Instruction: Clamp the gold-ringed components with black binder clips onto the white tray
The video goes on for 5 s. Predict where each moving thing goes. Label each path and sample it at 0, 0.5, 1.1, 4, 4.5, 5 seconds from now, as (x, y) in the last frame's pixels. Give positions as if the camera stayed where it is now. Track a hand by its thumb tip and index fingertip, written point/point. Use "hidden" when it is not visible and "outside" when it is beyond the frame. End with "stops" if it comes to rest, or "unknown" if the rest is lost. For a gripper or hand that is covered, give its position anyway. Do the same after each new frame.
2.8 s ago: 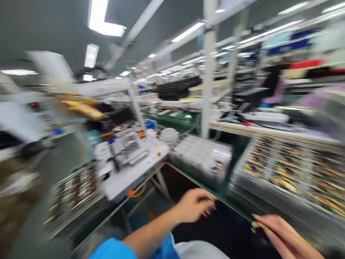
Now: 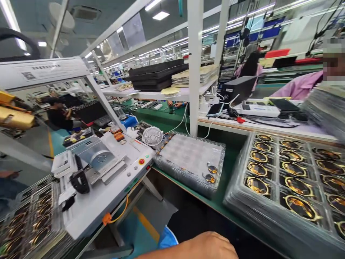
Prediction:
clear plastic tray with black pads: (332, 97) outside outside (294, 165) outside outside
left hand: outside (228, 250)/(230, 253) (213, 234)/(213, 236) (253, 145)/(256, 137) unknown

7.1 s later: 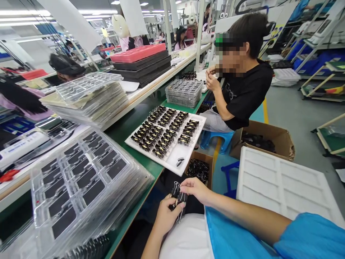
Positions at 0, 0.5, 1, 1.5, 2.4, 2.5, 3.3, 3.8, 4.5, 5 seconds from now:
gold-ringed component 1: (177, 200) (186, 198) (175, 181) (172, 185) (180, 174) (177, 171) (175, 157) (168, 154) (155, 169) (164, 173)
gold-ringed component 2: hidden hidden hidden hidden hidden hidden (185, 150) (182, 147) (168, 149) (170, 166)
black binder clip 1: (182, 196) (186, 187) (198, 178) hidden hidden hidden hidden hidden hidden hidden
black binder clip 2: (180, 209) (183, 208) (185, 191) (180, 193) (186, 182) (195, 177) hidden hidden hidden hidden
left hand: (184, 203)/(182, 211) (193, 199)/(190, 204) (184, 185)/(186, 186) (174, 185)/(177, 184) (179, 172)/(181, 170) (177, 169)/(180, 169) (178, 159)/(175, 151) (171, 150)/(171, 150) (158, 165)/(159, 160) (164, 164)/(168, 163)
right hand: (180, 189)/(181, 189) (186, 179)/(189, 188) (192, 187)/(191, 174) (178, 205)/(183, 198) (187, 187)/(193, 193) (194, 183)/(198, 183) (183, 153)/(185, 150) (179, 152)/(182, 148) (167, 147)/(169, 144) (169, 162)/(170, 158)

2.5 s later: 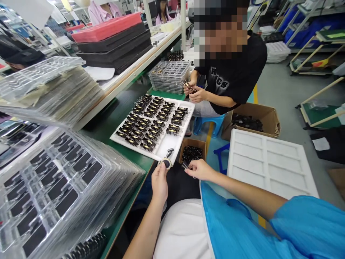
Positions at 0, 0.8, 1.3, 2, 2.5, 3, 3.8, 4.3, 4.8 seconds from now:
gold-ringed component 1: (165, 164) (163, 149) (156, 148) (136, 168) (148, 170) (145, 163) (125, 178) (46, 206) (64, 204)
gold-ringed component 2: hidden (173, 141) (169, 138) (148, 145) (153, 162) (152, 156) (145, 172) (85, 182) (84, 180)
left hand: (164, 163)/(168, 161) (167, 150)/(163, 143) (157, 143)/(159, 142) (138, 164)/(141, 158) (145, 161)/(152, 159) (156, 160)/(147, 163) (136, 169)/(141, 168) (59, 193)/(57, 187) (58, 208)/(51, 202)
right hand: (184, 173)/(188, 172) (170, 145)/(173, 141) (166, 144)/(169, 139) (146, 143)/(150, 139) (151, 159)/(153, 154) (156, 159)/(153, 155) (144, 180)/(141, 184) (80, 175)/(80, 179) (166, 119)/(169, 122)

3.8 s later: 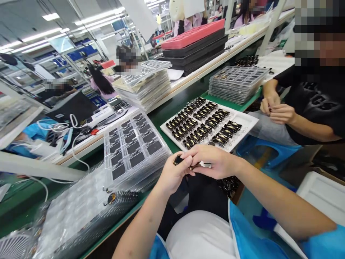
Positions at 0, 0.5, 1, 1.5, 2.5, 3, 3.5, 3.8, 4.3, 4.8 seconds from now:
gold-ringed component 1: (178, 160) (130, 154) (137, 158) (135, 160) stops
gold-ringed component 2: (198, 164) (151, 150) stops
gold-ringed component 3: hidden hidden hidden (217, 140) (183, 185) (189, 191) (199, 200) (199, 195) (188, 180) (190, 180)
black binder clip 3: hidden hidden hidden hidden (184, 180) (193, 188) (200, 191) (224, 181) hidden hidden
black binder clip 4: hidden hidden hidden hidden (186, 193) hidden hidden hidden (193, 189) (196, 189)
left hand: (194, 158)/(192, 159) (140, 150)/(137, 145) (137, 158)/(134, 152) (194, 183)/(196, 182) (181, 182)/(186, 180) (197, 195)/(195, 200) (203, 200)/(200, 203) (205, 199)/(202, 202) (191, 183)/(194, 179) (188, 181)/(193, 176)
right hand: (196, 170)/(194, 172) (149, 144)/(149, 146) (220, 124)/(222, 128) (218, 140)/(219, 139) (185, 183)/(190, 184) (191, 182)/(192, 180) (198, 183)/(203, 191) (216, 177)/(220, 182) (188, 200)/(195, 195) (191, 191)/(195, 192)

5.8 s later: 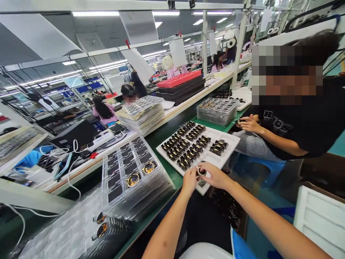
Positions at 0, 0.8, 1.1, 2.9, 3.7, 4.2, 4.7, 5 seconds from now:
gold-ringed component 3: (198, 173) (193, 172) (135, 195) (114, 192) stops
gold-ringed component 4: (202, 170) (206, 158) (170, 153) (144, 158) stops
gold-ringed component 5: hidden hidden hidden (197, 155) (179, 213) (186, 221) (197, 220) (186, 205)
black binder clip 5: hidden hidden hidden hidden (181, 207) (189, 212) (200, 207) (226, 188)
black binder clip 6: hidden hidden hidden hidden (183, 227) (187, 231) (193, 231) (193, 219)
left hand: (194, 164)/(202, 172) (194, 172)/(195, 168) (133, 189)/(138, 186) (174, 198)/(172, 190) (183, 215)/(185, 223) (188, 221)/(188, 224) (201, 223)/(199, 224) (191, 208)/(194, 212)
right hand: (201, 175)/(201, 173) (205, 158)/(206, 155) (169, 149)/(169, 148) (197, 159)/(202, 164) (177, 209)/(183, 208) (184, 199)/(187, 200) (197, 195)/(203, 205) (218, 193)/(221, 186)

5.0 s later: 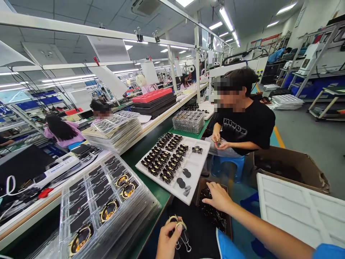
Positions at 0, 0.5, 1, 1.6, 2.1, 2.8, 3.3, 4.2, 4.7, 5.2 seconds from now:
gold-ringed component 5: (175, 224) (165, 225) (173, 223) (183, 194) (182, 183) (148, 204) (77, 222) (83, 216) stops
gold-ringed component 6: hidden hidden hidden hidden (190, 171) (165, 163) (106, 198) (108, 194) stops
gold-ringed component clamped with binder clips: hidden hidden hidden hidden hidden hidden hidden (183, 152) (181, 148) (171, 228)
black binder clip 6: (184, 238) (176, 233) (181, 232) hidden hidden hidden hidden hidden hidden hidden
left hand: (181, 225)/(184, 229) (167, 226)/(169, 220) (171, 223)/(174, 214) (184, 190)/(188, 195) (186, 186)/(183, 177) (145, 196)/(150, 186) (88, 209)/(87, 211) (153, 245)/(156, 239) (158, 248)/(159, 243) (170, 224)/(156, 214)
right hand: (203, 199)/(204, 192) (175, 248)/(181, 240) (177, 244)/(182, 244) (194, 200)/(191, 191) (188, 173)/(191, 171) (164, 160)/(164, 161) (104, 188)/(107, 185) (184, 153)/(185, 151) (179, 152)/(183, 155) (171, 234)/(178, 233)

